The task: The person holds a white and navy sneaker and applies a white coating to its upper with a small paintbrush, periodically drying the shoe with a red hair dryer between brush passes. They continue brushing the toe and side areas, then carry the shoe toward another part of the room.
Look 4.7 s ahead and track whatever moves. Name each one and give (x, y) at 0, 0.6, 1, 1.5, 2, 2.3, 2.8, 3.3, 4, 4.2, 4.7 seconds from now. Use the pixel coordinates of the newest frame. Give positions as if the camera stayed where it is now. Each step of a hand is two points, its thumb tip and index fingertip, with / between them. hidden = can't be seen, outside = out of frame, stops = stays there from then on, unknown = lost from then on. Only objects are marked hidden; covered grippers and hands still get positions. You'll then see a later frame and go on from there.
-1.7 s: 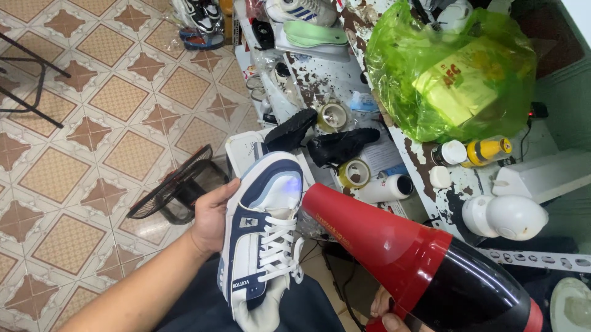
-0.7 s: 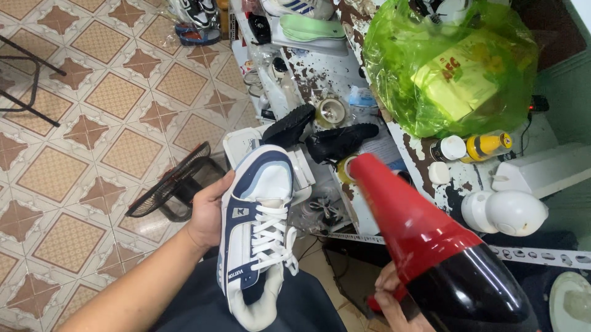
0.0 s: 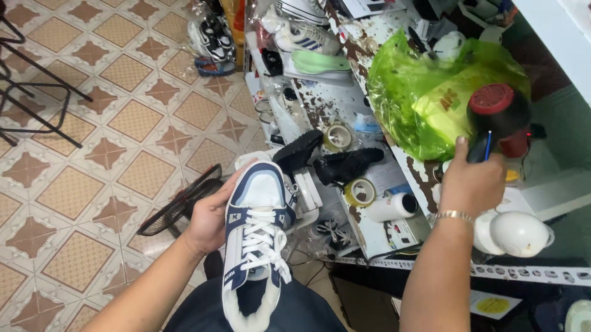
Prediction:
white and navy sneaker: (256, 238) (255, 229) (262, 232) (289, 247) (319, 281) (319, 289) stops
red and black hair dryer: (499, 120) (505, 117) (499, 124) (484, 138) stops
small blue paintbrush: (488, 148) (497, 131) (498, 134) (451, 180) (379, 250) (382, 256) (375, 254) (373, 255) stops
left hand: (235, 182)/(258, 165) (236, 172)/(250, 160) (252, 170)/(261, 160) (282, 174)/(293, 155) (330, 224)/(331, 180) (343, 231)/(345, 188) (333, 229)/(337, 187) (333, 228)/(334, 187) stops
right hand: (460, 141)/(480, 161) (473, 141)/(514, 142) (471, 149)/(513, 138) (354, 197)/(359, 178) (361, 236)/(360, 201) (361, 242)/(364, 206) (358, 240)/(359, 204) (354, 240)/(356, 203) stops

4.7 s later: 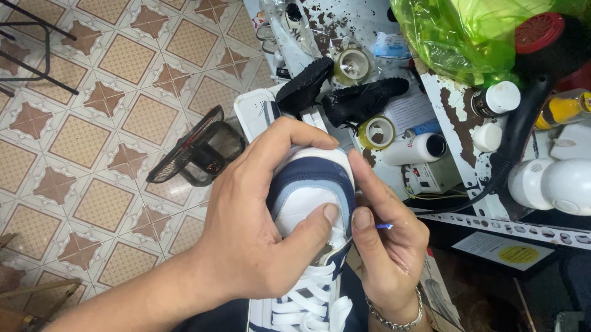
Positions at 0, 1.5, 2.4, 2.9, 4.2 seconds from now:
white and navy sneaker: (309, 281) (305, 280) (301, 266) (301, 270) (299, 275)
small blue paintbrush: (380, 227) (376, 223) (372, 216) (369, 215) (370, 220)
left hand: (327, 210)/(323, 150) (321, 202)/(316, 149) (303, 194)/(315, 146) (317, 196)/(313, 145) (314, 209)/(310, 148)
right hand: (359, 211)/(360, 165) (355, 207)/(356, 162) (351, 205)/(353, 157) (348, 204)/(350, 158) (349, 207)/(348, 161)

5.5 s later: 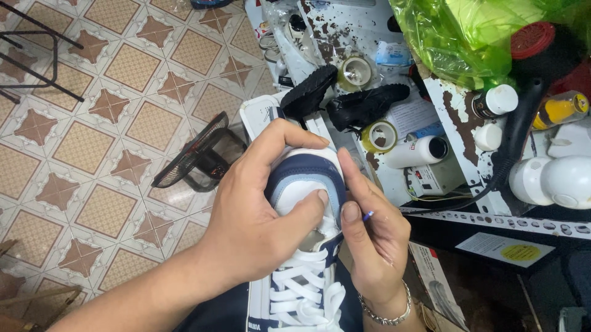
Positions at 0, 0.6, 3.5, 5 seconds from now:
white and navy sneaker: (303, 266) (292, 237) (445, 296) outside
small blue paintbrush: (367, 217) (454, 265) outside outside
left hand: (318, 195)/(315, 150) (303, 147)/(325, 150) (422, 288)/(432, 262) outside
right hand: (349, 205)/(349, 162) (461, 244)/(438, 210) outside outside

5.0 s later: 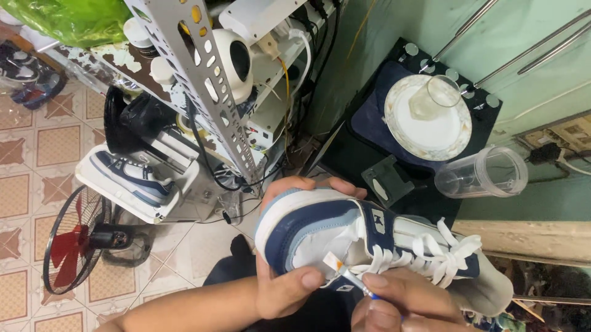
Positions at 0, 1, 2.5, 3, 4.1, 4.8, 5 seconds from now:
white and navy sneaker: (377, 244) (370, 249) (368, 250) stops
small blue paintbrush: (374, 296) (363, 297) (366, 298) (377, 305) (382, 306) (381, 303) (381, 308)
left hand: (305, 280)/(308, 181) (306, 272)/(301, 183) (306, 276)/(301, 189) (305, 276)/(298, 187) stops
right hand: (391, 296)/(415, 307) (360, 299)/(390, 296) (360, 292)/(392, 295) (369, 293)/(400, 306) (369, 293)/(402, 309) (373, 288)/(404, 307) (376, 291)/(407, 306)

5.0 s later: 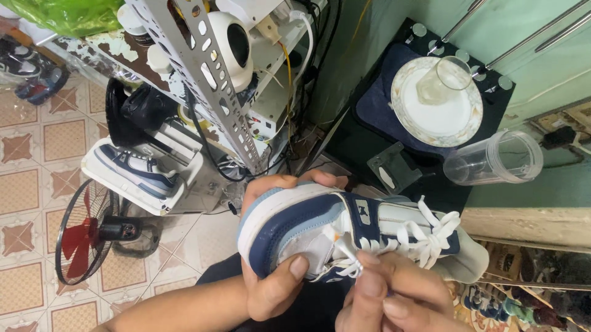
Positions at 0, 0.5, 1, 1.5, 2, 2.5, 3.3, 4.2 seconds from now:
white and navy sneaker: (362, 234) (361, 235) (357, 235) (353, 233) (323, 233) (293, 239) (307, 232) (353, 229)
small blue paintbrush: (380, 295) (382, 296) (377, 291) (377, 285) (438, 320) (436, 202) (484, 223) (399, 288)
left hand: (297, 268)/(288, 174) (301, 267)/(289, 175) (279, 287)/(284, 175) (275, 285)/(283, 176) (261, 261)/(270, 178) (228, 214)/(258, 176) (248, 231)/(261, 174) (294, 269)/(294, 182)
right hand: (376, 278)/(408, 292) (373, 277)/(408, 293) (363, 275)/(400, 294) (364, 262)/(399, 287) (442, 280)/(460, 296) (410, 186)/(422, 192) (466, 204)/(479, 215) (372, 270)/(406, 272)

